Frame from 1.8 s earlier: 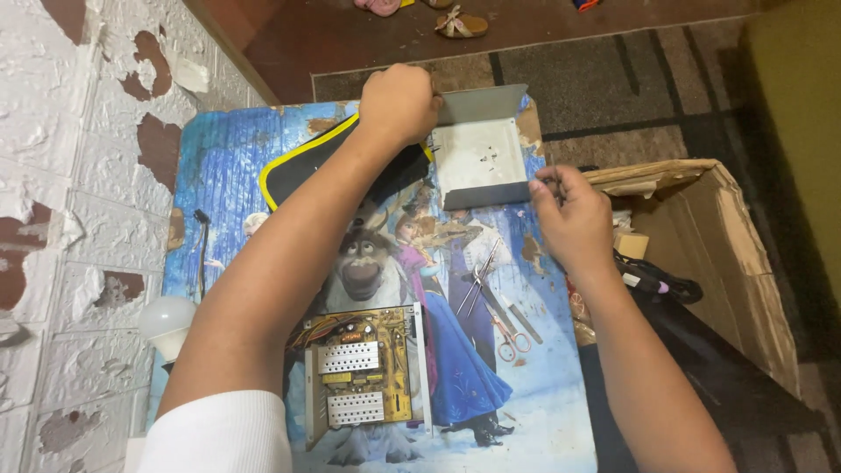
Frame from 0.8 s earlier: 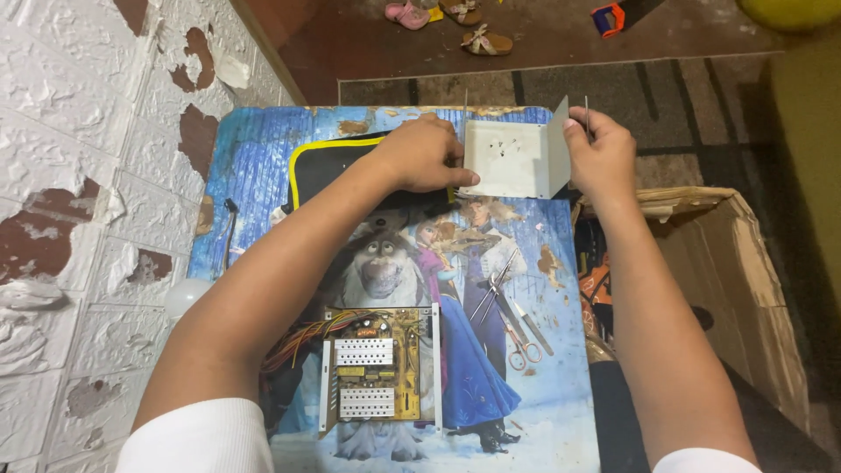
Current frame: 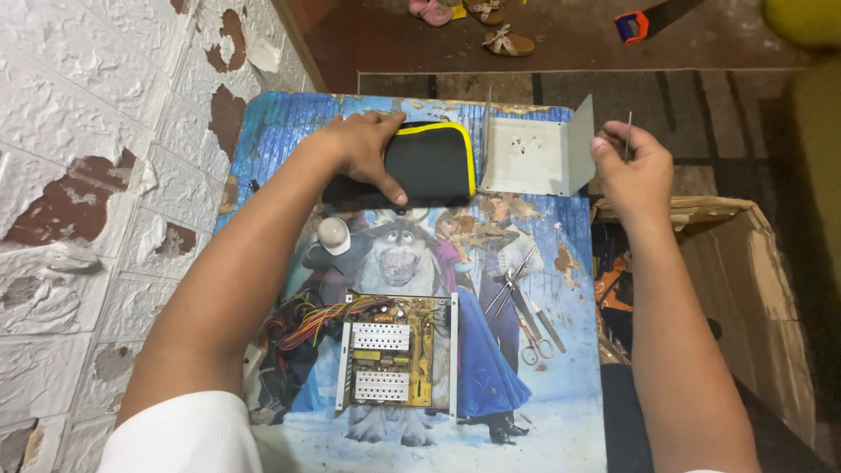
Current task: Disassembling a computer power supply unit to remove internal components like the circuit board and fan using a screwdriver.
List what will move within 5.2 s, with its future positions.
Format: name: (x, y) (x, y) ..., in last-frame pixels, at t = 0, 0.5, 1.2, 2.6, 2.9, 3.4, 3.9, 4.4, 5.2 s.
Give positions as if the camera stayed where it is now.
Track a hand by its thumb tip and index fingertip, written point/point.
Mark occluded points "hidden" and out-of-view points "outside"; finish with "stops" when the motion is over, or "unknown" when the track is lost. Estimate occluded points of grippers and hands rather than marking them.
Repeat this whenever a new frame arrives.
grey metal power supply cover: (532, 154) (533, 148) (521, 141) (284, 144) (268, 151) stops
black tool pouch with yellow trim: (401, 163) (401, 175) (438, 217) (438, 251) (444, 251) (491, 143) (497, 159) (508, 156) (507, 156)
thin metal screwdriver shaft: (628, 134) (608, 131) (595, 114) (301, 71) (295, 52) (651, 25) (604, 154) (560, 182) (518, 200)
left hand: (410, 206)/(402, 111) (397, 197)/(403, 125) (428, 234)/(436, 171) (482, 273)/(487, 257) (480, 271)/(488, 242) (481, 165)/(520, 111) (498, 210)/(518, 157) (477, 179)/(495, 124) (467, 198)/(484, 142)
right hand: (599, 142)/(610, 125) (588, 152)/(595, 130) (583, 134)/(579, 113) (308, 86)/(299, 83) (301, 72)/(295, 63) (622, 47)/(613, 42) (601, 168)/(586, 153) (582, 198)/(572, 177) (525, 197)/(530, 196)

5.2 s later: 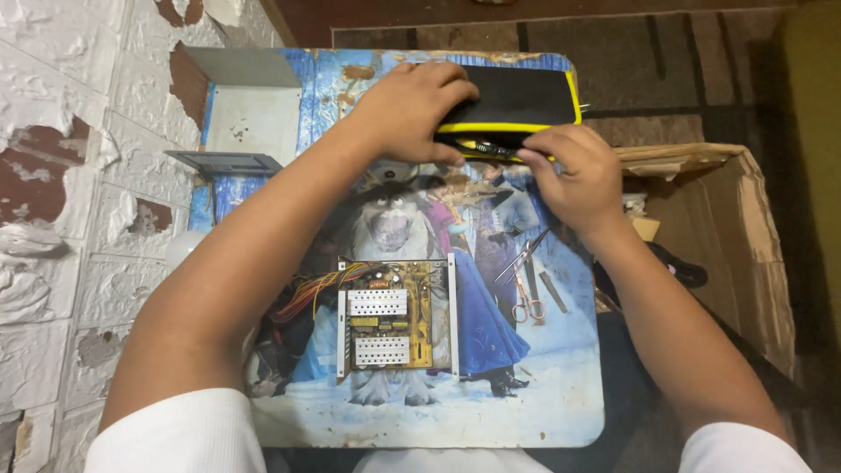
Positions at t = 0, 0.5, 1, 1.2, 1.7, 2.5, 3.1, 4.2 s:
black tool pouch with yellow trim: (499, 108) (504, 113) (485, 137) stops
open power supply unit with circuit board and wires: (396, 317) (396, 317) (396, 317) (396, 317) (393, 320) (399, 312) (411, 248) (445, 199)
small metal scissors: (524, 297) (523, 284) (533, 253) (537, 240) stops
bunch of thin metal screwdriver bits: (523, 256) (527, 248) (510, 203) stops
left hand: (458, 156)/(473, 93) (472, 141)/(478, 92) (335, 205)/(319, 190) (325, 327)/(305, 308) (336, 310)/(314, 275) (351, 326)/(314, 277) (314, 254)/(298, 190) (372, 220)/(352, 191)
right hand: (520, 150)/(525, 149) (500, 293)/(529, 241) (515, 218)/(511, 196) (474, 296)/(479, 236) (443, 338)/(465, 254) (476, 337)/(497, 237) (442, 339)/(386, 284) (477, 301)/(467, 242)

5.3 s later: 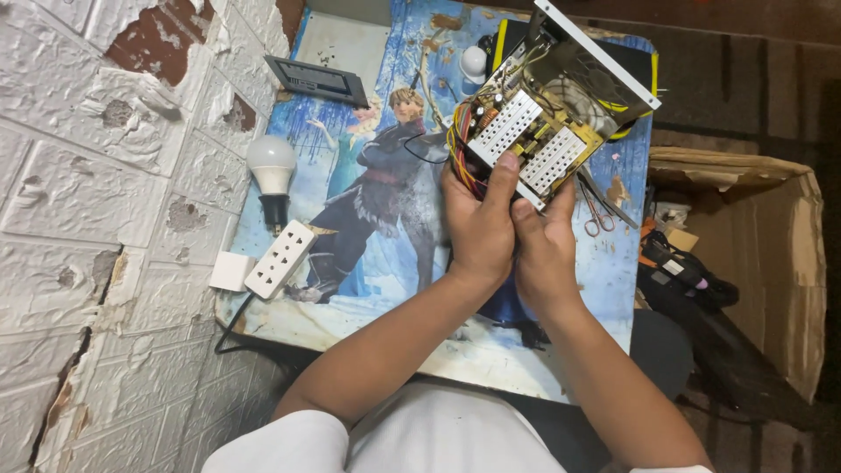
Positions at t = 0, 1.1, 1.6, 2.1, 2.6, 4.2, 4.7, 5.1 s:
grey metal power supply cover: (335, 50) (346, 55) (353, 47) (329, 18) outside outside outside outside
open power supply unit with circuit board and wires: (545, 121) (606, 108) (554, 102) (425, 84) (350, 43) (352, 49) (340, 51) (336, 47)
left hand: (528, 148)/(492, 137) (304, 80)/(321, 48) (301, 66)/(308, 55) unknown
right hand: (525, 196)/(556, 156) (620, 160)/(596, 132) (566, 152)/(546, 143) (440, 99)/(443, 119) (367, 35)/(364, 67) outside outside (381, 50)/(403, 17)

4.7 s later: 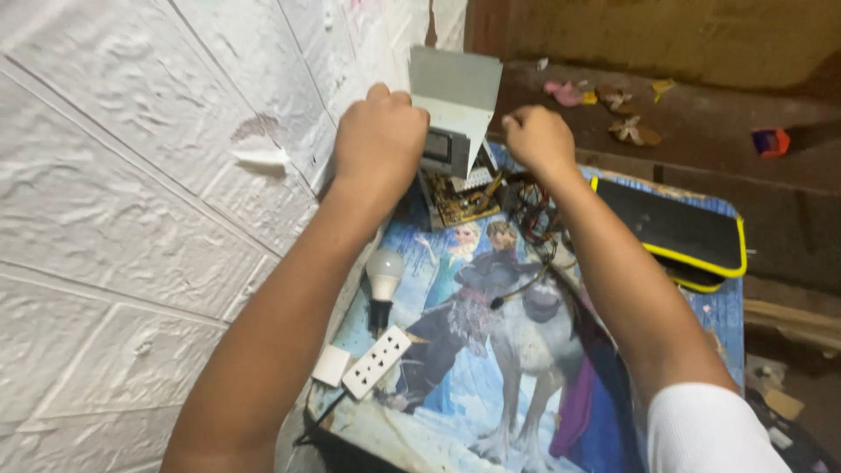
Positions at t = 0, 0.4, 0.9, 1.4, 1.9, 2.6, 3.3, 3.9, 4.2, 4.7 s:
grey metal power supply cover: (449, 116) (453, 105) (449, 98) (448, 108) (451, 134) (448, 146) stops
left hand: (399, 135)/(405, 133) (399, 123)/(409, 133) (390, 116)/(400, 125) (389, 125)/(400, 131) (411, 155)/(415, 161) (417, 168)/(414, 175) (412, 168)/(413, 174) (408, 169)/(411, 174) (406, 170)/(410, 176) (392, 178)/(404, 175)
right hand: (507, 120)/(507, 126) (489, 192)/(507, 168) (509, 146)/(509, 133) (489, 133)/(482, 125) (486, 148)/(484, 129) (485, 146)/(478, 129) (489, 131)/(495, 107) (483, 150)/(488, 108) (483, 148)/(483, 118) (502, 133)/(490, 114)

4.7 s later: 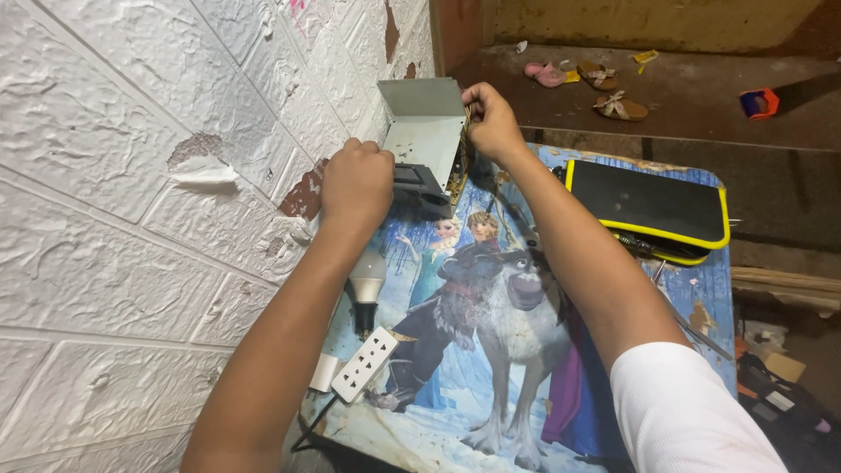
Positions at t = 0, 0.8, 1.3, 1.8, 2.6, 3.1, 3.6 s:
left hand: (364, 181)/(377, 177) (383, 171)/(387, 175) (385, 168)/(386, 175) (391, 168)/(394, 169) (464, 279)/(428, 264) (488, 415)/(466, 364) (488, 426)/(467, 384)
right hand: (476, 123)/(461, 105) (485, 129)/(499, 113) (477, 132)/(491, 112) (468, 123)/(482, 110) (500, 112)/(506, 105) (480, 139)/(472, 118) (489, 137)/(477, 125)

